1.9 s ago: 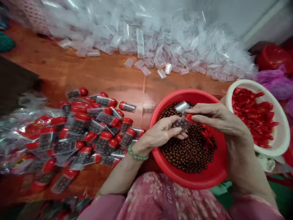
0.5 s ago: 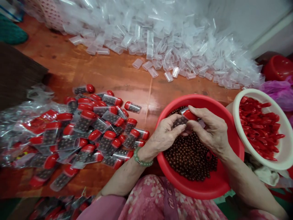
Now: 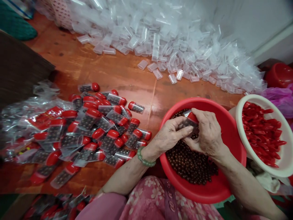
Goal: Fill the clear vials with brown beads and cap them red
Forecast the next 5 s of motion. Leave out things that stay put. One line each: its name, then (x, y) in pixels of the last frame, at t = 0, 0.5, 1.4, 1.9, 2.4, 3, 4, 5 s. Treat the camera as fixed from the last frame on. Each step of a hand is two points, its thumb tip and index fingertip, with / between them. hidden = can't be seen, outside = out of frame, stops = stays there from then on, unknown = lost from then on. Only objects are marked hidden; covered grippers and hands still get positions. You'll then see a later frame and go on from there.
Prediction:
clear plastic vial: (188, 124) (187, 125) (185, 130) (73, 113) (71, 123) stops
red vial cap: (193, 117) (190, 116) (184, 120) (79, 105) hidden hidden hidden hidden
clear plastic vial: hidden hidden hidden (205, 127) (205, 127) (204, 129) (199, 141) (199, 139)
left hand: (201, 129)/(196, 127) (199, 128)/(196, 126) (199, 126)/(191, 128) (96, 111)/(82, 92) (135, 112)/(131, 100) (184, 137)/(186, 133) (188, 142)/(194, 124) (198, 145)/(201, 140)
right hand: (184, 130)/(190, 108) (184, 129)/(190, 106) (177, 133)/(182, 111) unknown

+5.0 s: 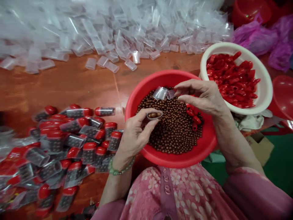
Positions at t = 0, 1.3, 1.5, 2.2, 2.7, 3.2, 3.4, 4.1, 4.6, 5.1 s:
clear plastic vial: (153, 117) (145, 118) (146, 118) (140, 117) (141, 120) (132, 118) (130, 116) stops
red vial cap: hidden hidden (177, 105) (169, 106) (149, 104) (155, 96) (154, 103) (144, 94) (137, 102) (135, 103)
red vial cap: hidden hidden hidden hidden (155, 116) (150, 113) (149, 112) hidden hidden hidden
left hand: (159, 123)/(161, 116) (155, 121)/(157, 114) (155, 121)/(157, 113) (151, 119)/(155, 114) (158, 121)/(151, 118) (150, 116)/(145, 111) (148, 115)/(142, 109) (147, 124)/(145, 107) (144, 121)/(150, 111) (140, 117)/(146, 111)
right hand: (177, 100)/(172, 93) (190, 109)/(184, 109) (180, 105)/(171, 104) (169, 105)/(162, 107) (148, 94)/(149, 93) (154, 100)/(149, 91) (155, 107)/(145, 100) (144, 98)/(137, 86) (140, 104)/(130, 97) (144, 122)/(127, 96)

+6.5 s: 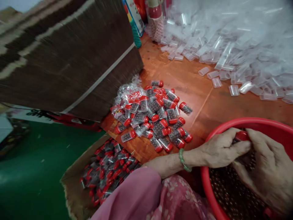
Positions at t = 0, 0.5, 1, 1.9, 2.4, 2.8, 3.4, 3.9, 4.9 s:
clear plastic vial: (239, 145) (181, 123) (150, 110) stops
red vial cap: (242, 136) (183, 115) (151, 104) stops
clear plastic vial: hidden (270, 148) (262, 146) (251, 159) (253, 164) (265, 168) (264, 168) (273, 176) (272, 176)
right hand: (229, 153)/(254, 131) outside/(290, 152) (262, 151)/(261, 145) (247, 165)/(236, 146) (282, 180)/(268, 159) outside/(291, 186) outside/(290, 181) (291, 194)/(283, 183) outside

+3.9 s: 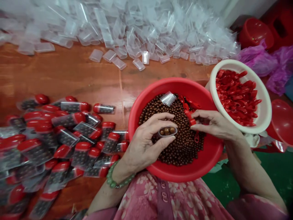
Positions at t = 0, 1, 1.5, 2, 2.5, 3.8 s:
clear plastic vial: (167, 132) (163, 134) (165, 140) (160, 135) (160, 129) (151, 129)
red vial cap: (192, 120) (195, 123) (186, 121) (173, 122) (179, 110) (156, 119)
left hand: (175, 135)/(178, 129) (174, 145)/(176, 122) (169, 146)/(177, 125) (168, 139)/(176, 129) (166, 135)/(173, 121) (163, 128)/(167, 129)
right hand: (190, 128)/(188, 122) (193, 123)/(197, 118) (185, 119)/(178, 115) (169, 125)/(168, 119) (179, 112)/(178, 103) (155, 135)/(151, 111)

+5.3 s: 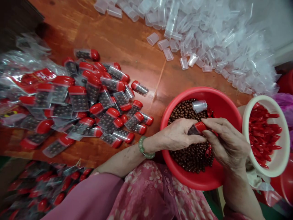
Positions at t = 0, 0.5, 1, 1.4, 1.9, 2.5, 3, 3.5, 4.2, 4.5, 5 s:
clear plastic vial: (193, 131) (193, 134) (191, 128) (192, 131) (193, 129) (182, 141) (97, 97) (104, 104) stops
red vial cap: (201, 127) (199, 130) (196, 122) (197, 125) (196, 121) (184, 131) (101, 89) (111, 95) stops
clear plastic vial: (200, 106) (200, 106) (200, 106) (200, 106) (200, 106) (200, 106) (200, 106) (196, 107) (196, 120) (189, 132) (189, 141)
left hand: (212, 142)/(203, 139) (205, 143)/(202, 142) (215, 144)/(202, 137) (217, 152)/(200, 142) (216, 142)/(207, 132) (192, 147)/(187, 142) (99, 100)/(82, 81) (183, 121)/(190, 113) (188, 124)/(191, 119) (183, 124)/(191, 122) (186, 143)/(192, 133)
right hand: (202, 131)/(201, 120) (200, 136)/(197, 128) (180, 141)/(199, 114) (182, 138)/(198, 117) (183, 136)/(201, 112) (180, 148)/(189, 126) (225, 121)/(221, 113) (199, 109)/(195, 103) (188, 123)/(193, 118) (181, 134)/(187, 134) (186, 137)/(185, 142)

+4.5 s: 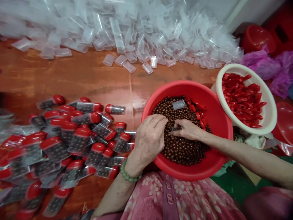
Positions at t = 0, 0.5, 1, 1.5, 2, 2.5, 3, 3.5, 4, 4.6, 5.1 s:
clear plastic vial: (177, 128) (176, 139) (174, 137) (175, 132) (170, 134) (172, 127) (174, 128) (168, 126) (176, 138) (167, 128) (167, 126)
red vial cap: hidden hidden hidden hidden hidden hidden (192, 106) (187, 120) (183, 130) (184, 121) (170, 112)
left hand: (162, 127)/(169, 121) (174, 142)/(176, 130) (177, 139)/(178, 137) (177, 141)/(179, 123) (175, 136)/(172, 110) (178, 133)/(176, 123) (179, 132)/(179, 127) (176, 131)/(177, 127) (179, 142)/(182, 139) (176, 135)/(177, 130) (175, 136)/(176, 121)
right hand: (170, 134)/(176, 131) (173, 136)/(174, 141) (170, 133)/(174, 139) (186, 129)/(178, 125) (179, 138)/(177, 135) (197, 136)/(197, 134) (192, 110)/(193, 106) (190, 127)/(185, 123) (182, 130)/(173, 128) (184, 124)/(178, 122) (174, 110)/(167, 105)

